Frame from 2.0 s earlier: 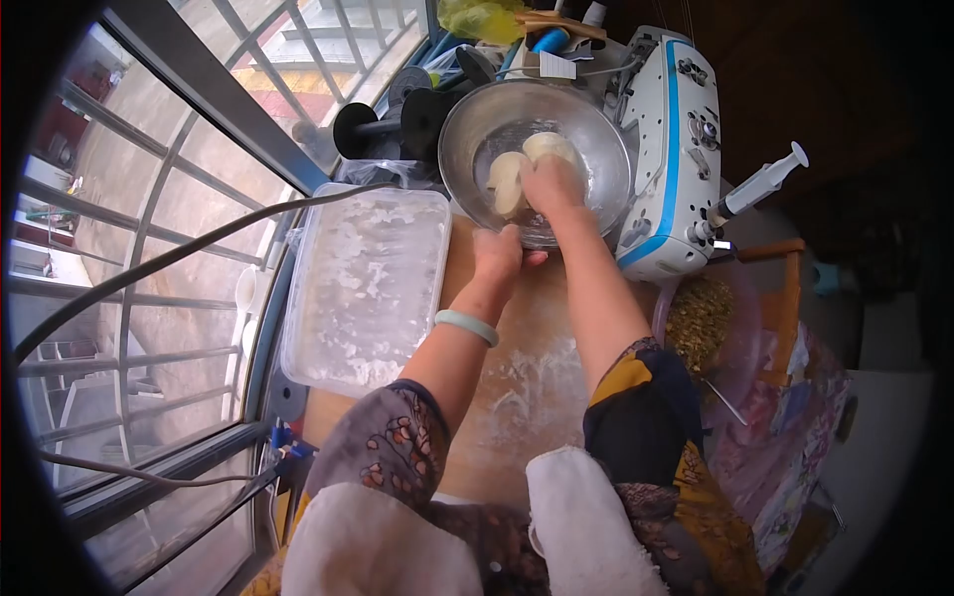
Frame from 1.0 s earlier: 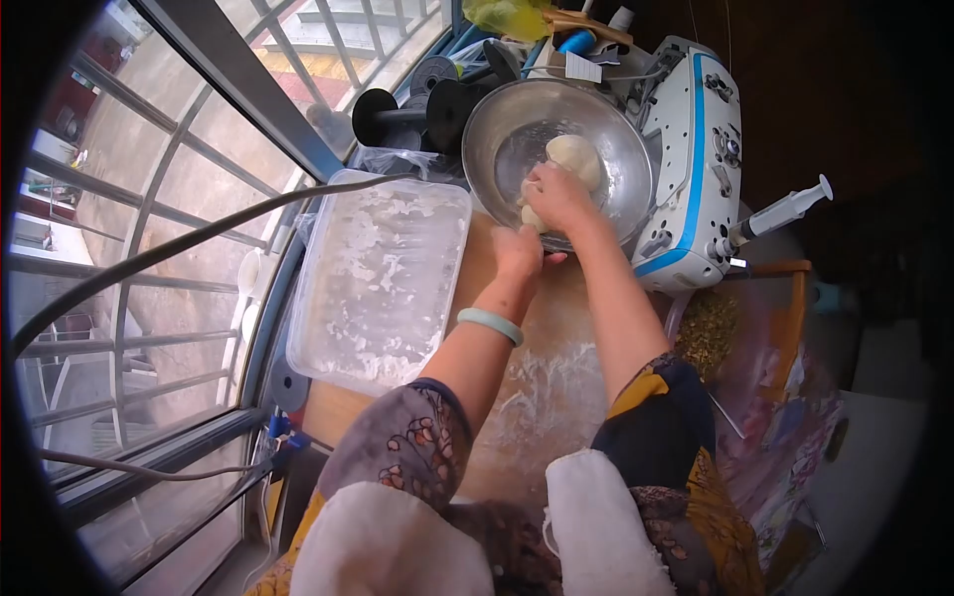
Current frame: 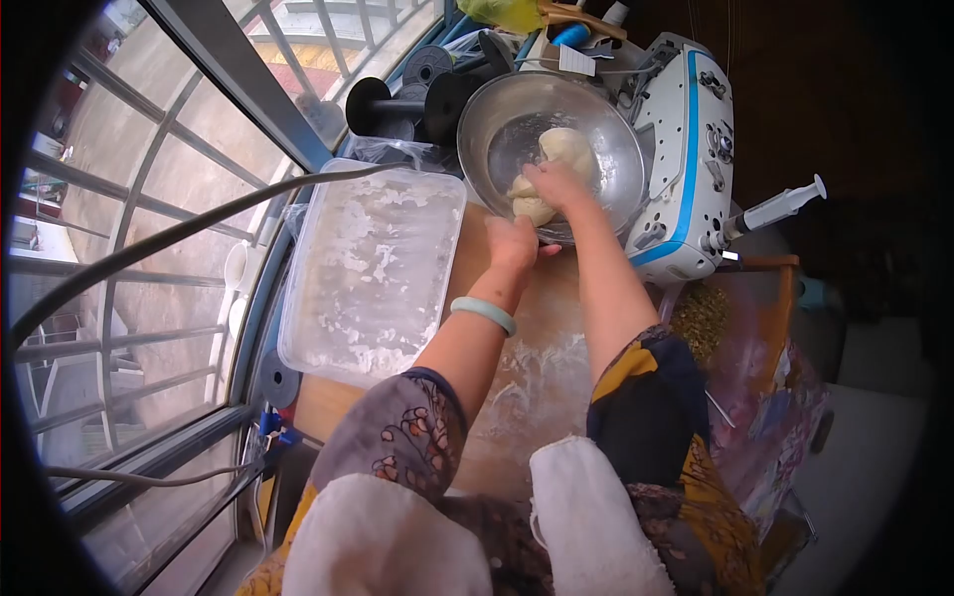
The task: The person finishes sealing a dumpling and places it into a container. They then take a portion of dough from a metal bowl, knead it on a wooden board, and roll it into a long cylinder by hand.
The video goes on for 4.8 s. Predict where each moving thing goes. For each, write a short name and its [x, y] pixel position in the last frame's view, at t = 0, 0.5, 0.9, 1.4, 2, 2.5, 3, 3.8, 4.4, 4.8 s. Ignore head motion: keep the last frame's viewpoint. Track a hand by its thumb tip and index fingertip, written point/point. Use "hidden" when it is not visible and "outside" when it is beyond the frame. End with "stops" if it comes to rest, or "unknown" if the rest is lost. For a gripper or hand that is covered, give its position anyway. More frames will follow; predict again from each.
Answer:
kneaded dough portion: [532, 201] [539, 189] [552, 181] [557, 378] [520, 410] stops
left hand: [526, 216]/[520, 214] [527, 215]/[521, 215] [529, 215]/[530, 217] [506, 326]/[514, 323] [478, 406]/[486, 384] stops
right hand: [524, 167]/[532, 178] [536, 168]/[551, 174] [559, 155]/[580, 156] [557, 394]/[576, 369] [580, 292]/[569, 273] [550, 188]/[543, 191] [544, 189]/[541, 194] [525, 202]/[524, 198] [535, 175]/[533, 176] [533, 181]/[530, 183]

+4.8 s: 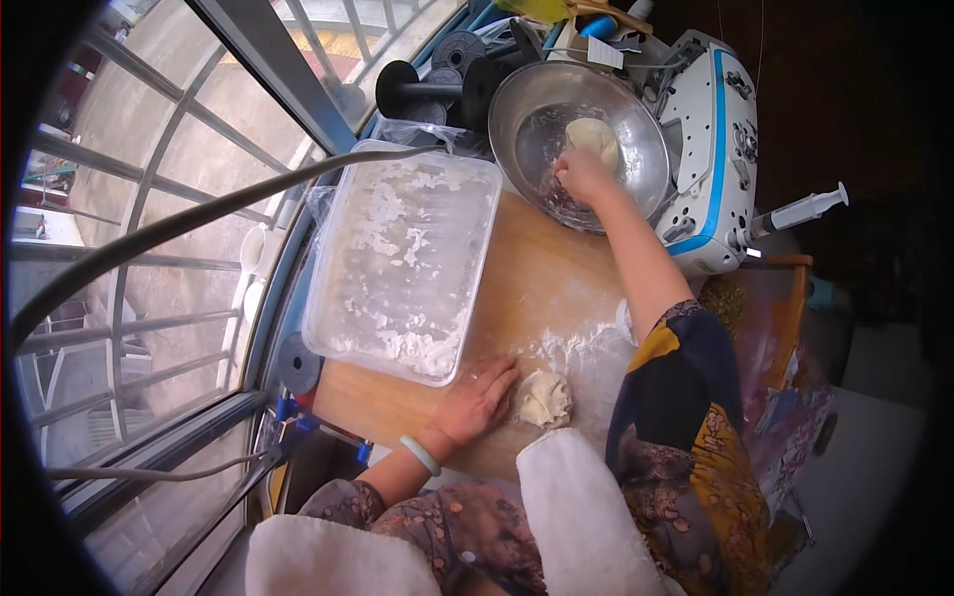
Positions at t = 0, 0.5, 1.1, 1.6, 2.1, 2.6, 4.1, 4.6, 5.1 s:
kneaded dough portion: [544, 399] [544, 399] [544, 399] [544, 399] [544, 399] [544, 399] [547, 402] [551, 407] [562, 391]
left hand: [504, 394]/[514, 370] [506, 394]/[514, 371] [504, 394]/[514, 371] [506, 393]/[515, 371] [505, 395]/[514, 371] [505, 392]/[515, 372] [543, 429]/[525, 412] [583, 405]/[570, 391] [602, 376]/[572, 375]
right hand: [561, 170]/[558, 172] [554, 149]/[552, 150] [598, 171]/[601, 175] [578, 173]/[578, 176] [553, 187]/[554, 188] [584, 360]/[576, 359] [564, 408]/[575, 394] [561, 411]/[568, 400] [577, 398]/[585, 382]

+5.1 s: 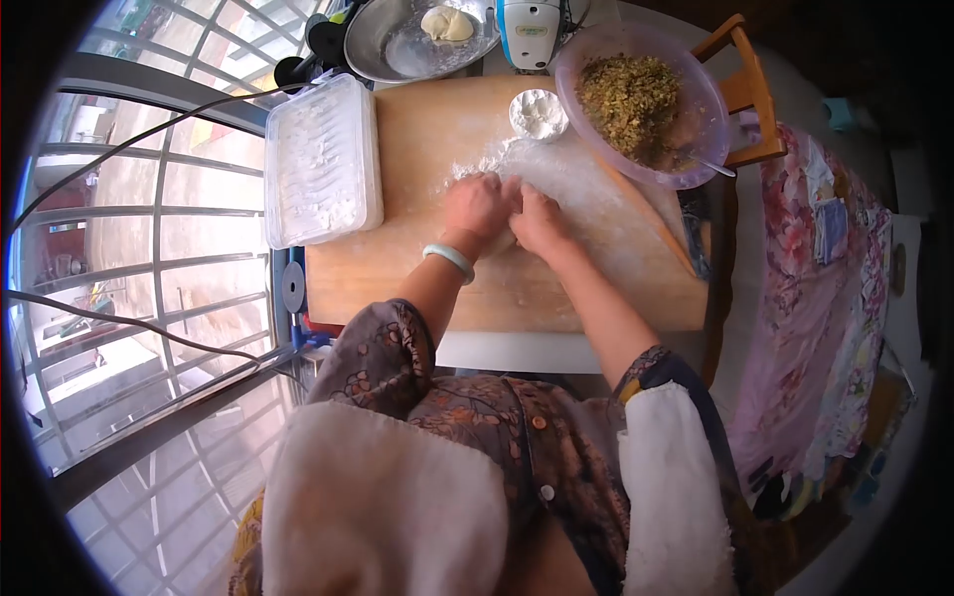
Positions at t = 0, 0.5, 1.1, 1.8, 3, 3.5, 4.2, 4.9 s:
kneaded dough portion: [492, 213] [490, 262] [493, 229] [500, 266] [480, 253] [485, 238] [485, 255] [487, 270]
left hand: [513, 178]/[494, 194] [510, 240]/[501, 240] [507, 201]/[499, 207] [512, 240]/[503, 247] [515, 223]/[507, 232] [528, 205]/[515, 212] [479, 218]/[473, 209] [472, 243]/[469, 241]
right hand: [511, 214]/[517, 199] [517, 263]/[520, 246] [519, 214]/[520, 215] [524, 286]/[530, 271] [514, 262]/[527, 248] [525, 241]/[528, 240] [494, 246]/[512, 237] [490, 262]/[503, 241]

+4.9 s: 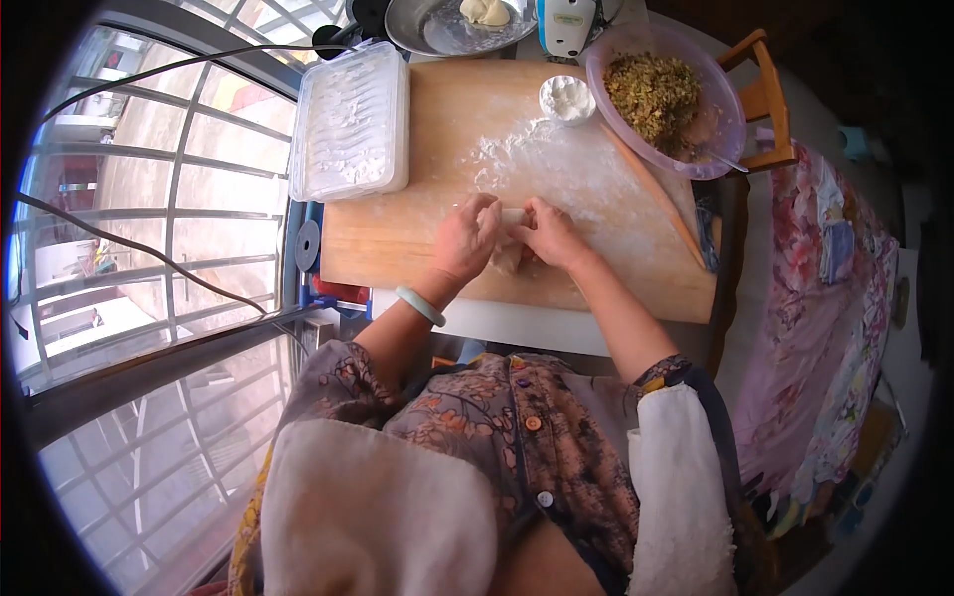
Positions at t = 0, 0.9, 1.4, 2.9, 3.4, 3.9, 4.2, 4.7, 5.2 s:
kneaded dough portion: [507, 238] [510, 227] [505, 247] [506, 231] [518, 206] [497, 256] [504, 232] [509, 206] [495, 254]
left hand: [496, 206]/[493, 206] [528, 156]/[517, 177] [525, 231]/[520, 226] [523, 220]/[522, 216] [540, 174]/[529, 177] [521, 252]/[519, 242] [529, 218]/[526, 213] [541, 170]/[528, 177] [515, 243]/[514, 237]
right hand: [510, 231]/[523, 214] [526, 211]/[533, 205] [533, 255]/[534, 239] [530, 243]/[536, 229] [530, 204]/[544, 212] [528, 276]/[531, 263] [535, 240]/[538, 223] [537, 209]/[546, 209] [528, 271]/[534, 259]

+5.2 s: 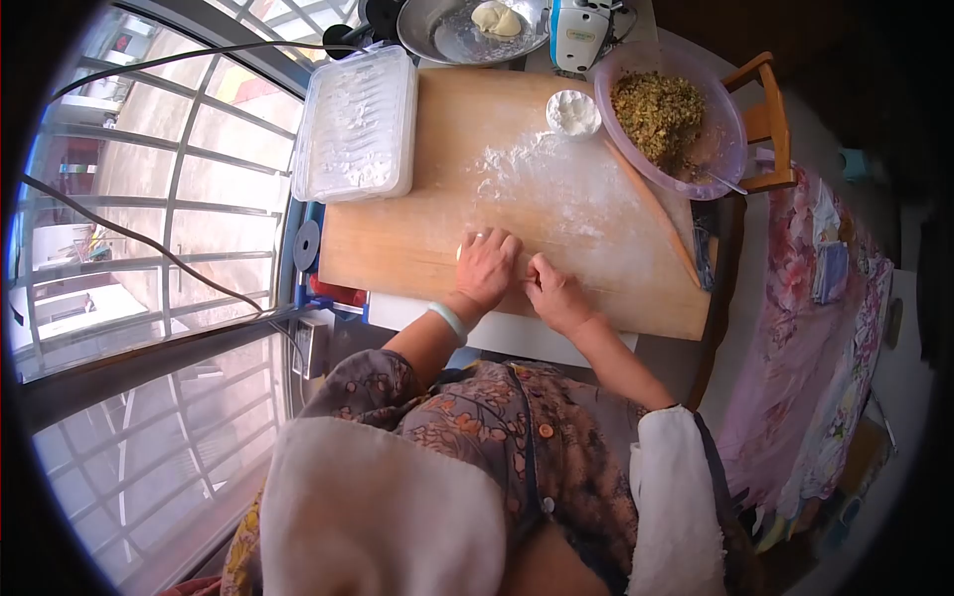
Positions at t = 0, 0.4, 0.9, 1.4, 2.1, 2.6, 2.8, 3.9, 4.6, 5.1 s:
kneaded dough portion: [495, 264] [498, 239] [485, 239] stops
smooth lump of dough: [496, 19] [496, 19] [496, 19] [492, 16] [487, 21] [503, 33] [497, 32] [496, 40] [489, 44] [457, 50]
left hand: [515, 255]/[514, 248] [523, 220]/[518, 218] [462, 70]/[449, 81] [461, 54]/[452, 56] stops
right hand: [527, 283]/[533, 270] [525, 257]/[539, 254] [482, 88]/[491, 83] [472, 26]/[503, 5] [483, 28]/[495, 12] [518, 5]/[525, 21] [489, 4]/[503, 19] [487, 9]/[496, 16] [496, 14]/[507, 23] [440, 44]/[460, 40]

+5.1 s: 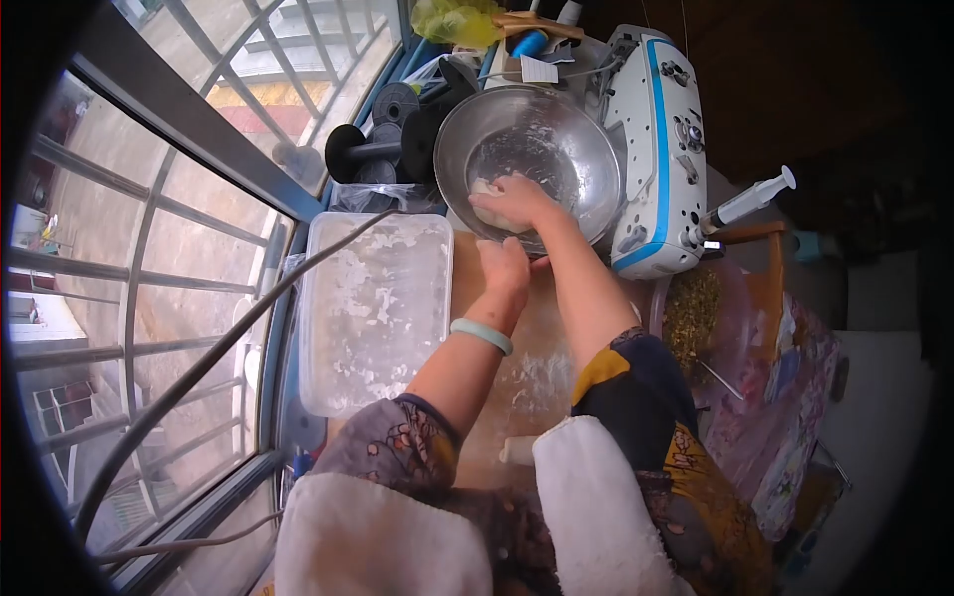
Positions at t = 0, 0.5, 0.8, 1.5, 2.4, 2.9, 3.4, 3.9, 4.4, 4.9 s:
kneaded dough portion: [520, 450] [520, 450] [520, 450] [520, 450] [520, 450] [520, 450] [547, 441] [551, 452] [568, 447] [565, 437]
smooth lump of dough: [495, 206] [541, 137] [526, 176] [564, 166] [524, 197] [535, 209] stops
metal bowl: [529, 168] [527, 172] [527, 172] [527, 171] [529, 170] [530, 194] stops
left hand: [515, 241]/[496, 226] [514, 239]/[502, 231] [515, 239]/[502, 229] [512, 239]/[497, 225] [512, 236]/[498, 223] [534, 379]/[519, 344] [528, 453]/[527, 429] [553, 423]/[536, 408] [593, 416]/[583, 411] [609, 393]/[583, 396]
right hand: [480, 200]/[496, 187] [537, 169]/[546, 138] [540, 166]/[544, 152] [549, 160]/[567, 156] [532, 203]/[543, 171] [577, 427]/[579, 406] [559, 454]/[566, 433] [569, 464]/[563, 464] [574, 453]/[581, 437] [570, 441]/[578, 426]

